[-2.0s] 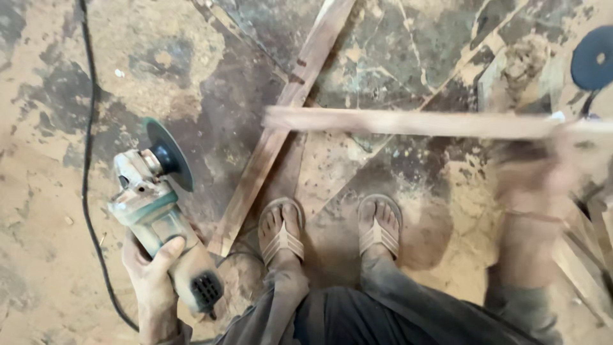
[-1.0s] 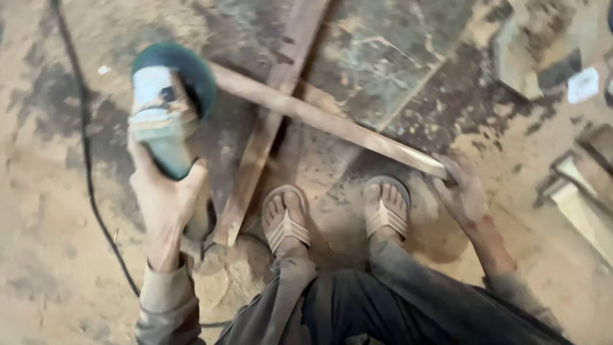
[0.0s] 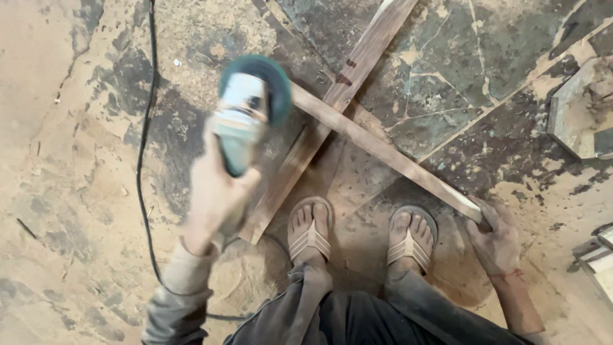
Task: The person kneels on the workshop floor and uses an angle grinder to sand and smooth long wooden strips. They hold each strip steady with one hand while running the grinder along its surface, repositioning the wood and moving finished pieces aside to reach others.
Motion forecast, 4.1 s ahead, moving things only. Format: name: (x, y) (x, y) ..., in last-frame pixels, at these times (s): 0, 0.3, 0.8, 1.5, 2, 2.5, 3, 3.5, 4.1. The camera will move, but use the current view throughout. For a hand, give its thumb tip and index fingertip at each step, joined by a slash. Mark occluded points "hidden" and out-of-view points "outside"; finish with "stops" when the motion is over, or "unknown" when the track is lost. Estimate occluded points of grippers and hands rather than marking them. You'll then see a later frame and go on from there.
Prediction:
angle grinder: (238, 139) (164, 160) (201, 182) (232, 166) (222, 184) (239, 155) (229, 154) (219, 160) (221, 154)
reddish-brown wooden strip: (369, 142) (371, 125) (380, 111) (404, 121) (411, 162) (401, 155) (387, 148) (376, 142) (377, 141)
left hand: (253, 165)/(214, 114) (193, 177)/(155, 149) (223, 196)/(187, 163) (256, 186)/(223, 149) (235, 204)/(218, 172) (248, 171)/(232, 137) (235, 168)/(224, 135) (219, 174)/(226, 142) (228, 167)/(211, 125)
right hand: (466, 219)/(470, 198) (472, 208)/(488, 185) (488, 193)/(489, 175) (423, 150)/(432, 123) (369, 170)/(384, 130) (354, 149)/(359, 117) (347, 143)/(347, 110) (336, 139)/(338, 105) (338, 138)/(337, 105)

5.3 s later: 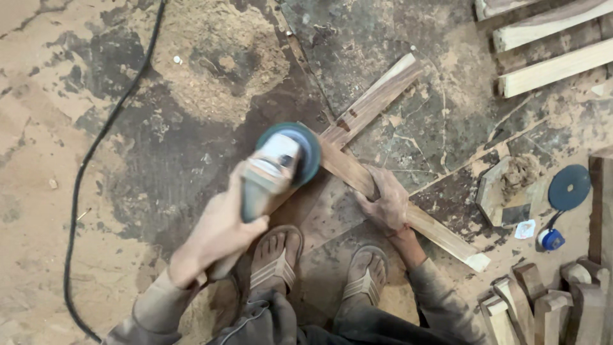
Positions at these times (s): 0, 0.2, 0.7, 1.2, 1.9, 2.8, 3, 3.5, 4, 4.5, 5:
angle grinder: (261, 192) (239, 186) (264, 202) (236, 191) (277, 226) (250, 182) (267, 194) (291, 200) (246, 169) (307, 207) (189, 182)
reddish-brown wooden strip: (393, 198) (394, 198) (388, 197) (390, 199) (383, 196) (396, 200) (394, 201) (386, 196) (392, 197) (386, 197) (382, 208)
left hand: (264, 216)/(244, 164) (243, 201)/(244, 166) (266, 229)/(240, 172) (239, 207)/(244, 176) (273, 258)/(256, 194) (256, 200)/(247, 157) (270, 221)/(247, 164) (286, 231)/(266, 170) (254, 197)/(221, 139) (296, 241)/(283, 180) (205, 201)/(177, 163)
right hand: (355, 189)/(362, 161) (356, 190)/(363, 160) (352, 188)/(362, 160) (355, 188)/(363, 160) (368, 188)/(366, 162) (370, 177)/(368, 163) (373, 176)/(368, 163) (373, 174)/(366, 162) (378, 173)/(369, 163) (374, 172)/(368, 161) (355, 195)/(366, 180)

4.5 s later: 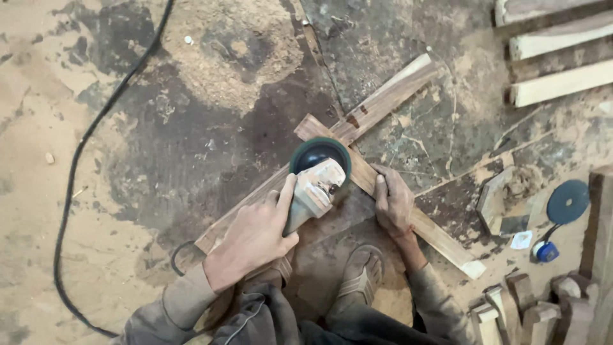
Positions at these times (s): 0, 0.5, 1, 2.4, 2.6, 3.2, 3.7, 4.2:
angle grinder: (306, 201) (187, 166) (208, 185) (252, 172) (248, 180) (259, 178) (236, 194) (240, 170)
reddish-brown wooden strip: (388, 196) (383, 207) (372, 209) (388, 204) (389, 203) (388, 204) (386, 205) (393, 209)
left hand: (293, 235)/(285, 171) (203, 186)/(176, 144) (214, 203)/(212, 167) (258, 182)/(239, 136) (253, 196)/(246, 159) (263, 202)/(243, 145) (243, 211)/(243, 171) (250, 168)/(264, 150)
right hand: (378, 171)/(373, 158) (357, 193)/(369, 178) (347, 205)/(359, 179) (356, 194)/(371, 163) (357, 195)/(373, 164) (359, 197)/(374, 167) (356, 195)/(374, 167) (363, 198)/(377, 167)

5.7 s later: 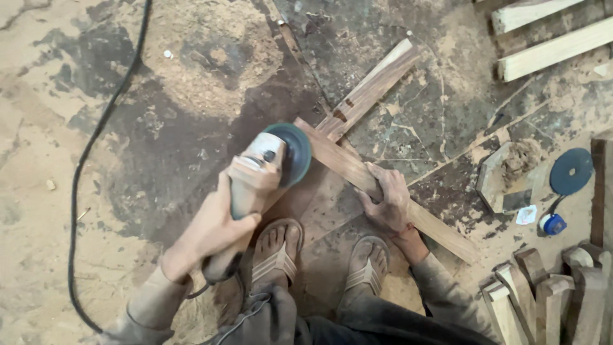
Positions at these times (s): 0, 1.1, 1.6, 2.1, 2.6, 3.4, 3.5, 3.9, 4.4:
angle grinder: (251, 192) (234, 168) (285, 185) (342, 221) (230, 168) (220, 205) (221, 205) (209, 211) (209, 218)
reddish-brown wooden strip: (385, 192) (390, 197) (398, 200) (384, 197) (378, 189) (429, 194) (411, 190) (374, 196) (381, 200)
left hand: (258, 214)/(236, 164) (244, 169)/(254, 146) (285, 216)/(261, 161) (331, 250)/(323, 194) (242, 190)/(204, 146) (225, 219)/(225, 182) (225, 222)/(221, 183) (216, 226)/(214, 190) (217, 240)/(211, 207)
right hand: (356, 187)/(365, 156) (357, 188)/(369, 157) (396, 187)/(403, 153) (436, 183)/(446, 155) (355, 179)/(369, 155) (430, 222)/(430, 180) (412, 216)/(417, 178) (357, 199)/(370, 169) (399, 225)/(414, 201)

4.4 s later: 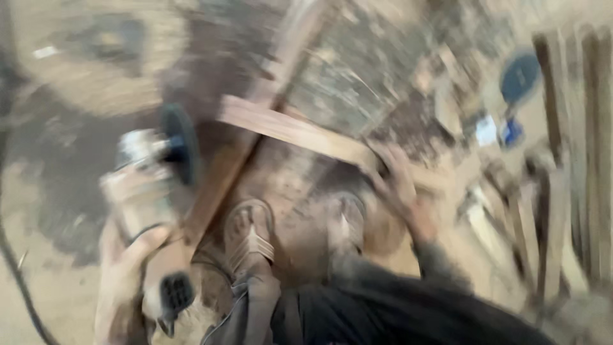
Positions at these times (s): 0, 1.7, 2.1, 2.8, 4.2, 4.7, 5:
angle grinder: (148, 211) (133, 200) (136, 195) (161, 191) (161, 201) (166, 194) (191, 156)
pale wooden strip with notched end: (493, 244) (493, 244) (493, 244) (525, 249) (359, 157) (372, 166) (394, 167)
left hand: (162, 231)/(150, 199) (165, 212)/(145, 179) (167, 211)/(146, 177) (177, 220)/(157, 176) (188, 215)/(149, 186) (194, 212)/(137, 174) (209, 186)/(150, 132)

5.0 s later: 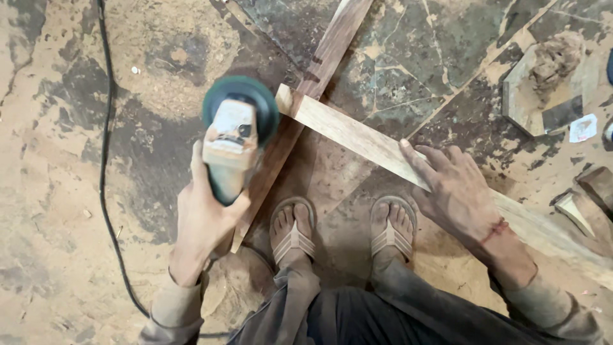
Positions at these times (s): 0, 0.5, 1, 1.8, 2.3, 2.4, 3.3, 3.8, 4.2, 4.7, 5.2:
angle grinder: (230, 161) (256, 137) (234, 126) (252, 146) (228, 144) (222, 149) (254, 148) (214, 150) (213, 165) (194, 138) (220, 148)
pale wooden strip with notched end: (436, 177) (445, 165) (439, 155) (435, 158) (420, 147) (415, 146) (437, 167) (387, 141) (331, 141) (323, 130) (348, 144)
left hand: (244, 189)/(195, 139) (261, 166)/(223, 103) (247, 146)/(215, 97) (258, 176)/(220, 118) (241, 160)/(219, 123) (239, 165)/(217, 131) (258, 180)/(222, 120) (232, 166)/(196, 125) (213, 166)/(226, 143) (195, 128)/(220, 116) (229, 162)/(219, 119)
right hand: (410, 191)/(404, 141) (413, 186)/(405, 136) (412, 180)/(403, 134) (409, 180)/(402, 136) (411, 174)/(400, 132) (410, 173)/(400, 132) (409, 185)/(400, 139) (403, 158)/(397, 124) (354, 138)/(352, 98) (345, 133)/(343, 93) (353, 136)/(350, 98)

